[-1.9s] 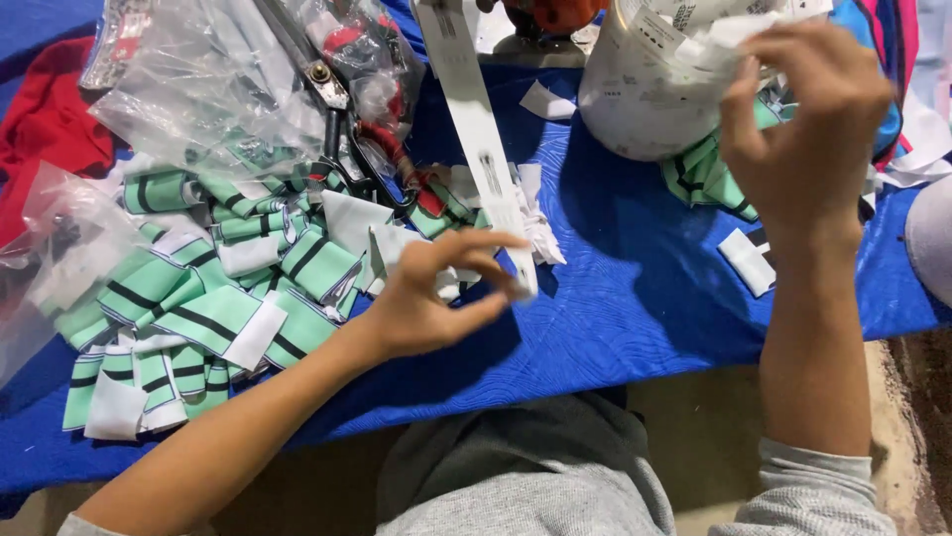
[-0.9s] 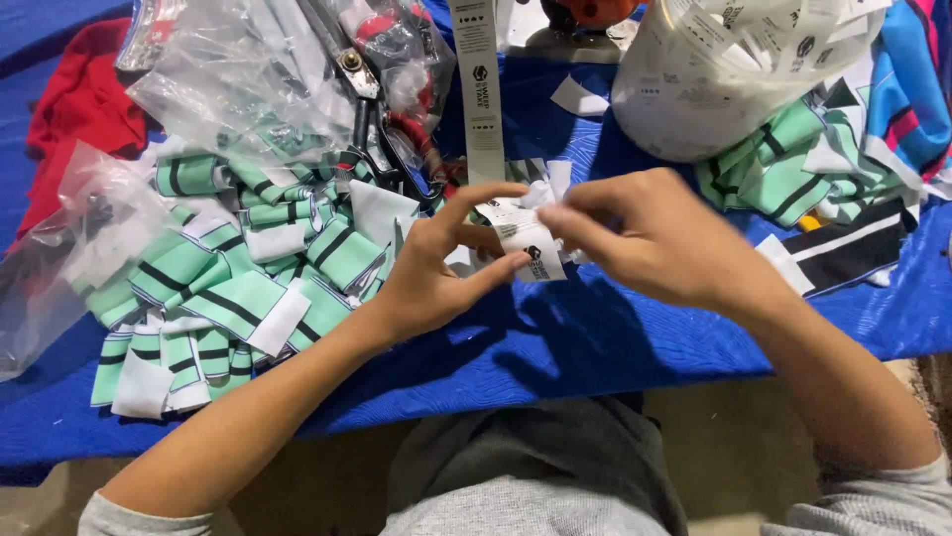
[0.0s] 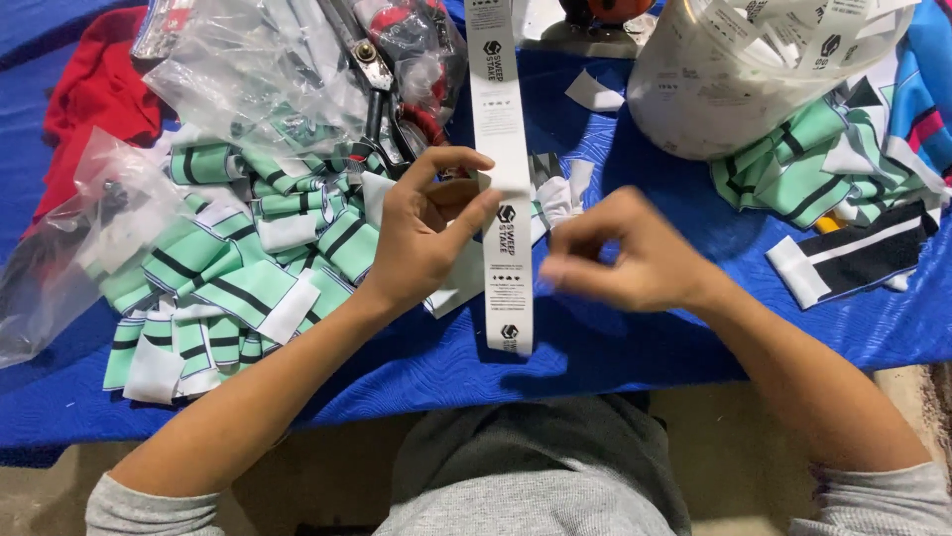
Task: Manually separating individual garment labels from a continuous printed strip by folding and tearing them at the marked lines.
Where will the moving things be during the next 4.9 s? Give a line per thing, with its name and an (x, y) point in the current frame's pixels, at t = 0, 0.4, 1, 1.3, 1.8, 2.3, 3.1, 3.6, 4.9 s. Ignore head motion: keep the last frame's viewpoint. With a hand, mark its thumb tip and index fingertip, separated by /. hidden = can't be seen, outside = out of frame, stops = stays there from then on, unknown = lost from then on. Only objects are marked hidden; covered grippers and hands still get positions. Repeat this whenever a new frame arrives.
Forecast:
long white printed label strip: (504, 167) (522, 174) (522, 188) (518, 183) (511, 193) (487, 178) (496, 184) (515, 196) (524, 200)
thread snips wrapped in white cloth: (561, 197) (574, 198) (595, 194) (594, 200) (581, 223) (582, 196) (622, 173) (586, 233) (592, 237)
left hand: (504, 203)/(496, 165) (527, 270)/(524, 179) (531, 278)/(514, 204) (519, 222)/(492, 158) (515, 212)/(497, 169) (503, 195)/(498, 147) (521, 220)/(510, 191) (524, 232)/(534, 189) (530, 244)/(542, 193)
right hand: (538, 273)/(557, 286) (576, 223)/(566, 172) (538, 217)/(540, 221) (530, 222)/(534, 224) (526, 245)/(536, 249) (575, 168)/(538, 194) (605, 145)/(573, 155) (564, 223)/(531, 214) (546, 232)/(550, 268)

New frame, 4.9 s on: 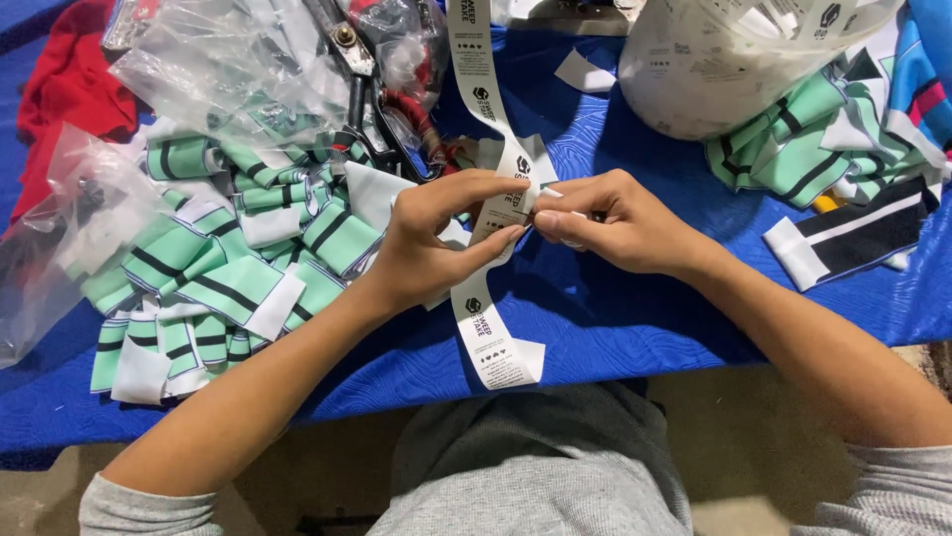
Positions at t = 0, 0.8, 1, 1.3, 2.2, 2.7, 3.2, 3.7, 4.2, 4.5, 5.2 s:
long white printed label strip: (509, 186) (510, 188) (510, 189) (510, 190) (517, 182) (523, 180) (528, 177) stops
left hand: (517, 232)/(527, 179) (516, 233)/(529, 179) (516, 232)/(528, 181) (516, 232)/(529, 179) (524, 237)/(535, 187) (525, 236)/(536, 188) (530, 237)/(542, 191) (532, 238)/(544, 193) stops
right hand: (532, 220)/(539, 257) (534, 221)/(523, 246) (535, 221)/(519, 244) (538, 220)/(510, 225) (539, 221)/(510, 211) (533, 222)/(521, 242) (526, 221)/(554, 259) (527, 220)/(558, 257) (526, 220)/(555, 258) (529, 221)/(550, 259) (527, 220)/(544, 255)

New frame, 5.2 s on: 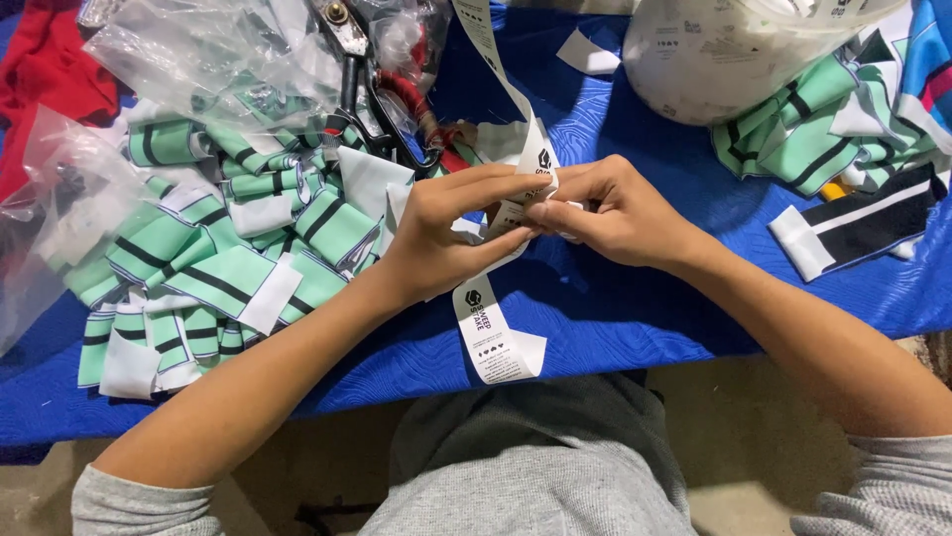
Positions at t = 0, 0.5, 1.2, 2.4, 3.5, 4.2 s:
long white printed label strip: (535, 164) (473, 139) (474, 82) (479, 72) (488, 80) (491, 134)
thread snips wrapped in white cloth: (574, 208) (588, 157) (608, 159) hidden (597, 154) (597, 154)
short white printed label piece: hidden hidden (539, 192) (546, 160) outside outside
left hand: (538, 228)/(552, 176) (497, 174)/(486, 109) (503, 182)/(520, 162) (509, 183)/(491, 163) (545, 257)/(522, 254) (503, 190)/(501, 166)
right hand: (527, 209)/(545, 245) (544, 163)/(537, 129) (559, 168)/(551, 130) (545, 172)/(537, 144) outside/(772, 42) (812, 26)/outside

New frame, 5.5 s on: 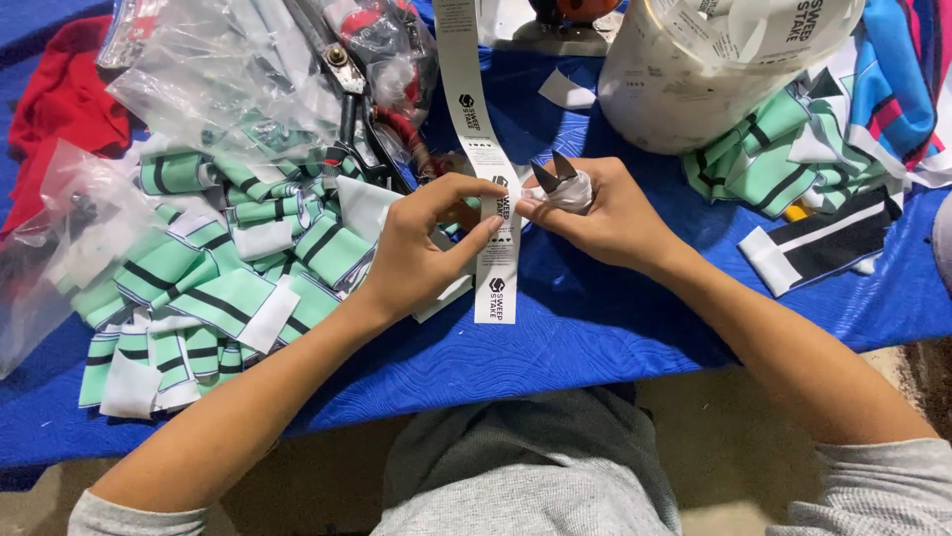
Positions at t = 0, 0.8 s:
thread snips wrapped in white cloth: (567, 189) (557, 220)
left hand: (497, 220)/(506, 185) (479, 201)/(480, 157)
right hand: (519, 205)/(519, 198) (550, 200)/(515, 207)

